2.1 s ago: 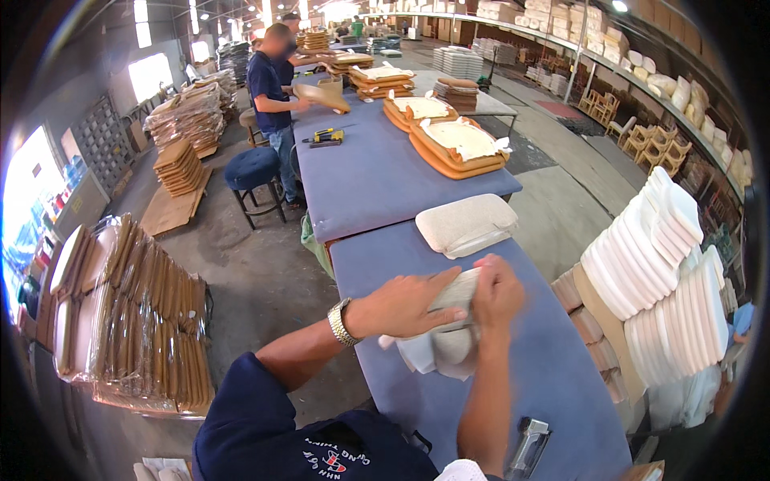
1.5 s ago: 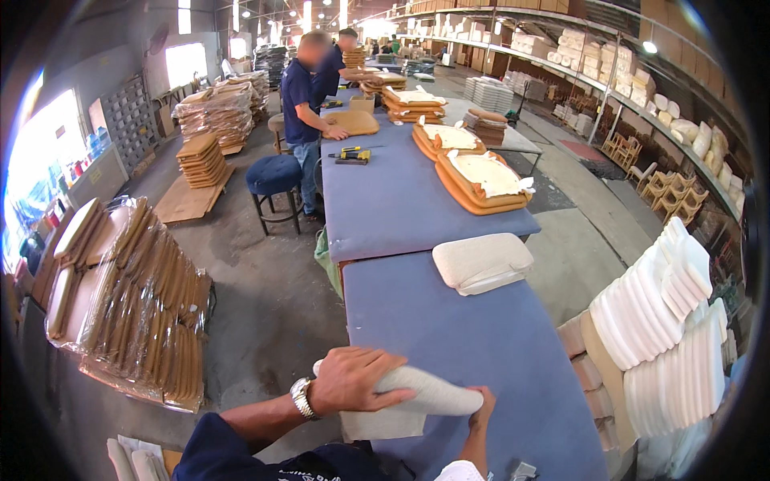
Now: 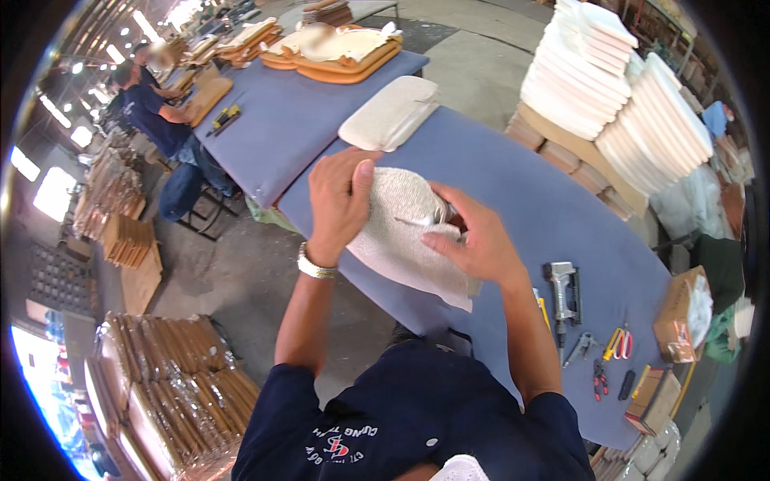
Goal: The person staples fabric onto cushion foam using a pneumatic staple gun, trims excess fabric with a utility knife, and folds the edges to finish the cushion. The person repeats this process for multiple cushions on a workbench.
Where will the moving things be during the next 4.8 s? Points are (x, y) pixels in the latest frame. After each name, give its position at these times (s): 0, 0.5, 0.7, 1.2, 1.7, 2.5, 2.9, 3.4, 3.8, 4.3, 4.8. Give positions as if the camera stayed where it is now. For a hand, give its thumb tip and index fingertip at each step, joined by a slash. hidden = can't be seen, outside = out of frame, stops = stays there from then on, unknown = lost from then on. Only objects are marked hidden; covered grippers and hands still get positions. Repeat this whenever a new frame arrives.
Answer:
beige fabric-covered cushion: (407, 234) (372, 254) (376, 253) (400, 254) (409, 262) (476, 253) (479, 273) (462, 268) (473, 242) (499, 234) (484, 233)
left hand: (363, 163)/(369, 158) (332, 146)/(358, 174) (337, 152)/(362, 177) (408, 145)/(413, 173) (441, 151)/(449, 173) (462, 262)/(454, 251) (473, 241)/(470, 242) (495, 208)/(492, 189) (507, 198)/(510, 197) (518, 217)/(519, 216) (519, 194)/(521, 209)
right hand: (428, 239)/(432, 183) (384, 252)/(386, 214) (388, 249)/(387, 217) (418, 229)/(414, 215) (431, 245)/(441, 238) (532, 164)/(534, 166) (529, 200)/(534, 210) (522, 205)/(511, 217) (516, 203)/(509, 221) (523, 207)/(520, 224) (517, 203)/(509, 220)

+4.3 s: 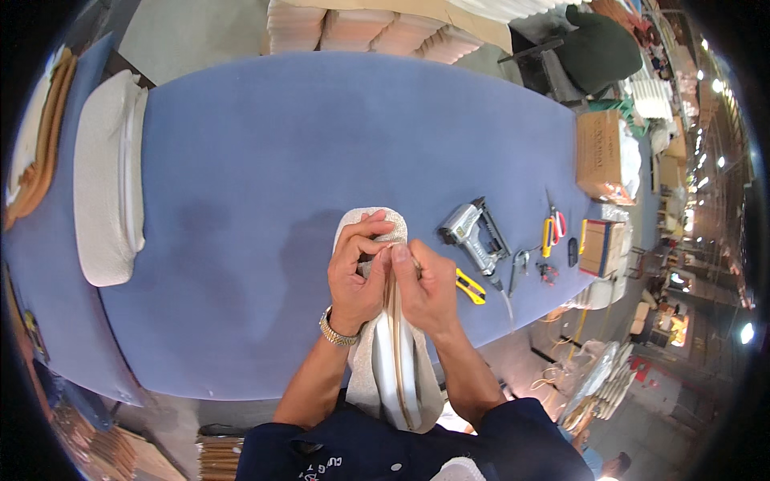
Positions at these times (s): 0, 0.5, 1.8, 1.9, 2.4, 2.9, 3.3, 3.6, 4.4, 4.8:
beige fabric-covered cushion: (387, 327) (363, 328) (399, 352) (396, 353) (390, 348) (388, 333) (386, 323) (392, 320) (384, 315) (373, 325)
silver pneumatic staple gun: (475, 237) (475, 237) (475, 237) (475, 237) (475, 237) (475, 237) (472, 229) (505, 269) (466, 302) (454, 288)
left hand: (389, 249)/(390, 248) (364, 192)/(379, 208) (418, 222)/(419, 248) (413, 220)/(416, 244) (402, 270)/(399, 231) (395, 284)/(400, 232) (404, 288)/(412, 231) (412, 286)/(417, 229) (400, 288)/(411, 226) (407, 203)/(419, 231)
right hand: (396, 246)/(403, 269) (380, 242)/(380, 272) (383, 305)/(397, 308) (383, 305)/(393, 306) (372, 319)/(383, 319) (405, 314)/(412, 303) (471, 246)/(477, 207) (490, 284)/(487, 235) (458, 330)/(433, 257) (436, 332)/(422, 245)

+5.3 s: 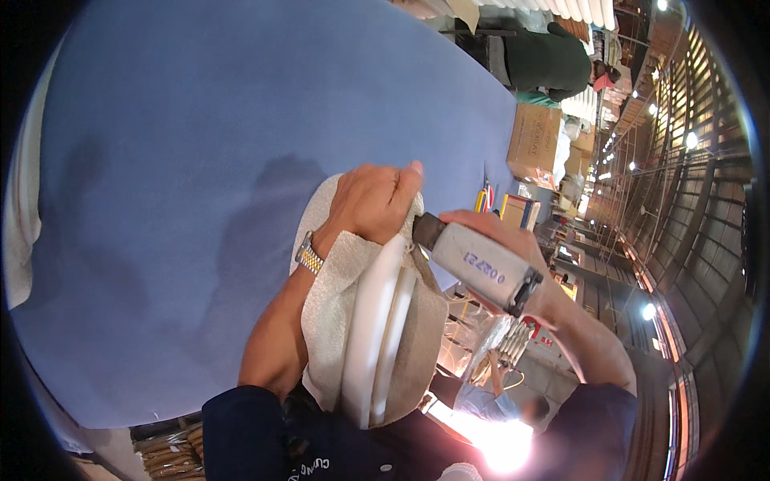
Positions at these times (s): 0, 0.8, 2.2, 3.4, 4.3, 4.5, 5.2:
beige fabric-covered cushion: (375, 307) (368, 313) (542, 351) (459, 352) (340, 365) (360, 349) (365, 360)
silver pneumatic staple gun: (479, 261) (459, 248) (438, 177) stops
yellow utility knife: (411, 252) (411, 252) (411, 252) (411, 252) (401, 237) (390, 230) (416, 313)
left hand: (413, 169)/(397, 206) (406, 158)/(395, 192) (521, 365)/(559, 370) (527, 397)/(545, 403) (406, 263)/(353, 238) (403, 273)/(376, 238) (391, 280)/(379, 252)
right hand: (461, 296)/(446, 219) (451, 280)/(444, 214) (606, 283)/(590, 294) (464, 236)/(408, 204) (400, 245)/(409, 228) (385, 243)/(395, 227) (399, 315)/(404, 298)

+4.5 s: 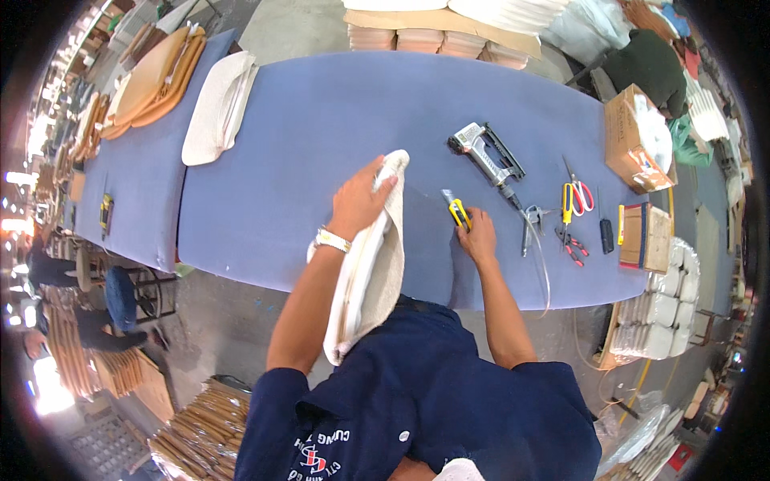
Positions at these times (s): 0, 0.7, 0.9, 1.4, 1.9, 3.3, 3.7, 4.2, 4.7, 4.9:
beige fabric-covered cushion: (367, 259) (357, 255) (363, 257) (365, 258) (361, 261) (356, 254) (356, 255) (355, 256) (358, 244) (362, 246)
yellow utility knife: (457, 210) (401, 211) (432, 221) (436, 187) (395, 179) (382, 177) (382, 174) (383, 176) (424, 197) (439, 227)
left hand: (392, 178)/(379, 159) (371, 172)/(375, 163) (379, 174)/(381, 163) (384, 181)/(396, 165) (394, 186)/(391, 174) (379, 184)/(371, 175) (379, 180)/(369, 178) (381, 182)/(370, 179) (408, 204)/(413, 185) (402, 196)/(398, 180)
right hand: (458, 227)/(468, 213) (389, 216)/(400, 207) (410, 214)/(412, 218) (411, 192)/(423, 190) (382, 211)/(399, 173) (391, 194)/(398, 191) (392, 192)/(399, 191) (394, 191)/(400, 191) (413, 204)/(406, 209) (451, 202)/(431, 206)

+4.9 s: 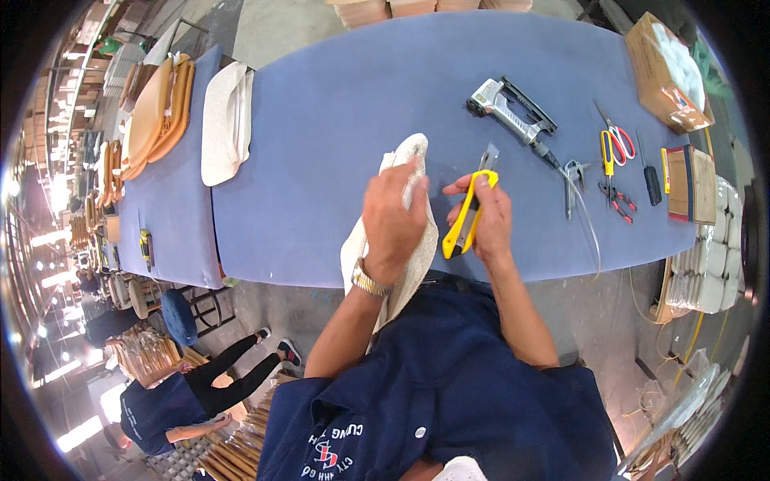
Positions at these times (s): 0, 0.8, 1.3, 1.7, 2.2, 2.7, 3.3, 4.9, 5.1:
beige fabric-covered cushion: (390, 240) (393, 237) (399, 239) (405, 250) (401, 249) (402, 250) (402, 251) (412, 255) (397, 249)
yellow utility knife: (468, 209) (446, 212) (457, 216) (446, 220) (437, 224) (434, 223) (436, 224) (386, 193) (418, 163)
left hand: (423, 179)/(416, 162) (425, 189)/(424, 186) (441, 207)/(444, 188) (435, 188)/(440, 171) (428, 168)/(420, 174) (428, 167)/(423, 169) (427, 165)/(424, 169) (408, 180)/(404, 176) (433, 175)/(421, 155)
right hand: (479, 176)/(459, 184) (434, 180)/(433, 188) (450, 183)/(447, 187) (448, 189)/(443, 188) (432, 196)/(433, 198) (430, 197)/(430, 196) (427, 197)/(433, 200) (430, 215)/(449, 185) (419, 192)/(437, 184)

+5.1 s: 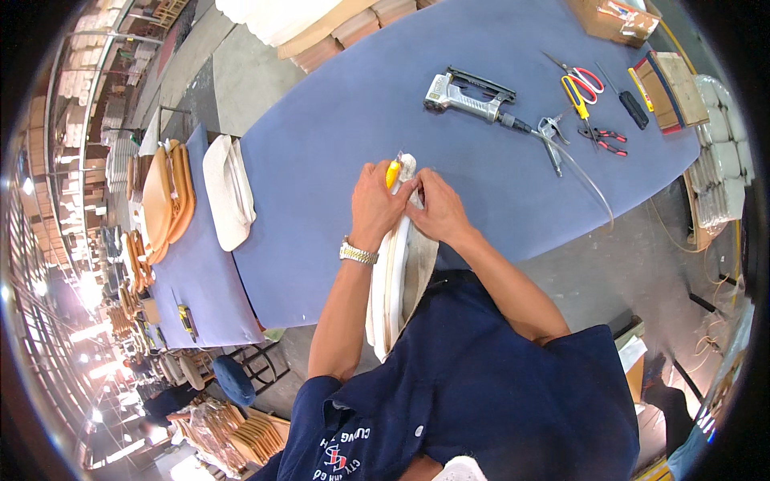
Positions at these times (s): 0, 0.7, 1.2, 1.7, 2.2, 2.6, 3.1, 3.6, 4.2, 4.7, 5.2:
beige fabric-covered cushion: (398, 259) (385, 222) (366, 203) (364, 193) (372, 195) (375, 197) (374, 201) (373, 204) (382, 216) (387, 222) (378, 219)
yellow utility knife: (392, 176) (337, 140) (324, 141) (347, 145) (353, 142) (350, 152) (349, 149) (353, 148) (352, 144) (360, 144) (342, 166)
left hand: (408, 182)/(393, 168) (354, 132)/(356, 133) (335, 130)/(319, 127) (349, 152)/(340, 140) (357, 153)/(346, 135) (359, 152)/(350, 138) (355, 158)/(346, 141) (361, 153)/(352, 145) (369, 148)/(359, 146) (368, 153)/(363, 153) (346, 163)/(340, 154)
right hand: (403, 201)/(418, 189) (377, 130)/(386, 143) (365, 133)/(374, 143) (372, 138)/(378, 152) (378, 138)/(385, 153) (379, 138)/(385, 153) (379, 138)/(385, 153) (381, 135)/(385, 150) (387, 132)/(391, 148) (390, 132)/(394, 146) (376, 136)/(391, 136)

